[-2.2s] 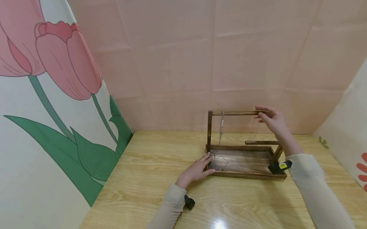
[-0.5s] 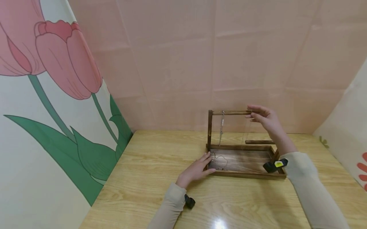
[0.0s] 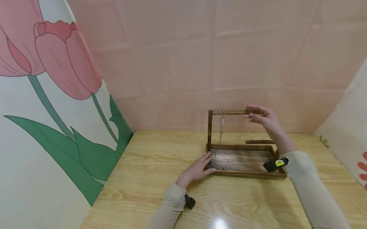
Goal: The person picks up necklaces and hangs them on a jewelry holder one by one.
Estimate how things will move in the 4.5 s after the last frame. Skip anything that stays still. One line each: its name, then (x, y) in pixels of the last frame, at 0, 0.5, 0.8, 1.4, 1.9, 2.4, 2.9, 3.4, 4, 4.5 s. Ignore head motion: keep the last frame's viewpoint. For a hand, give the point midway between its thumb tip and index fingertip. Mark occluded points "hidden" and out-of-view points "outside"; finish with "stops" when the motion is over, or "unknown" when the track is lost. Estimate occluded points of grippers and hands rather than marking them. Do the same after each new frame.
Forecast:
right hand: (255, 110) (253, 110) (252, 112) (254, 113) (255, 114) (256, 114) (259, 115) (259, 117) (256, 122) (252, 127)

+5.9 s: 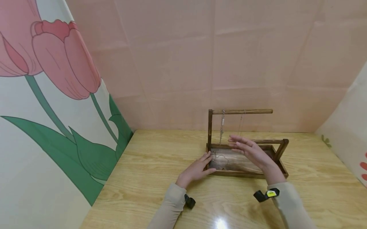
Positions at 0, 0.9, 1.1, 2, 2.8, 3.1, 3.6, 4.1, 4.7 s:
right hand: (241, 140) (240, 143) (240, 144) (238, 148) (235, 153) (233, 156) (232, 161) (233, 164) (233, 166)

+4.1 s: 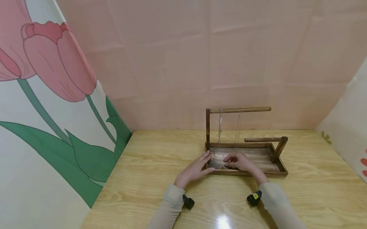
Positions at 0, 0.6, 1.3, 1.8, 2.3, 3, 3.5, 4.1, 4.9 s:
right hand: (232, 163) (232, 165) (232, 164) (233, 160) (232, 155) (231, 153) (231, 150) (230, 146) (228, 143)

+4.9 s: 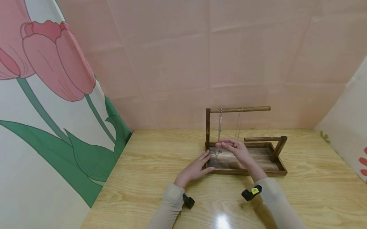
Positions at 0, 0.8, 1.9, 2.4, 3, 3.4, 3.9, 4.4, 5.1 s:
thin necklace with small pendant: (217, 153) (219, 152) (225, 145) (228, 141) (232, 138) (235, 135) (239, 132) (242, 129) (247, 126)
right hand: (228, 143) (230, 141) (234, 133) (237, 129) (241, 126) (245, 123) (248, 120) (251, 117) (258, 112)

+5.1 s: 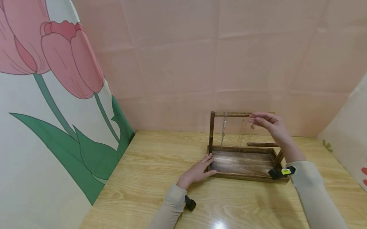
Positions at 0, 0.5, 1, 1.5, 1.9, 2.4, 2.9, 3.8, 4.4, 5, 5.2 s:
thin necklace with small pendant: (251, 130) (256, 129) (262, 128) (266, 127) (268, 127) (272, 126) (274, 124) (271, 121) (266, 121) (261, 125) (262, 125)
right hand: (262, 117) (267, 115) (273, 114) (277, 111) (281, 111) (283, 109) (283, 106) (279, 102) (273, 103) (270, 107) (269, 108)

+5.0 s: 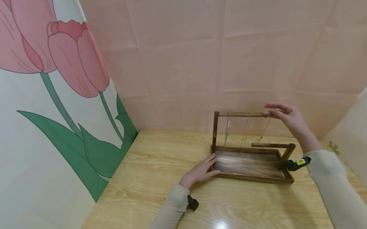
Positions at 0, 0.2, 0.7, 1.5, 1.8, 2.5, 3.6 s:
thin necklace with small pendant: (265, 125) (266, 126) (264, 127) (261, 129) stops
right hand: (275, 107) (274, 108) (273, 110) (272, 118) (271, 121) (270, 126) (274, 129)

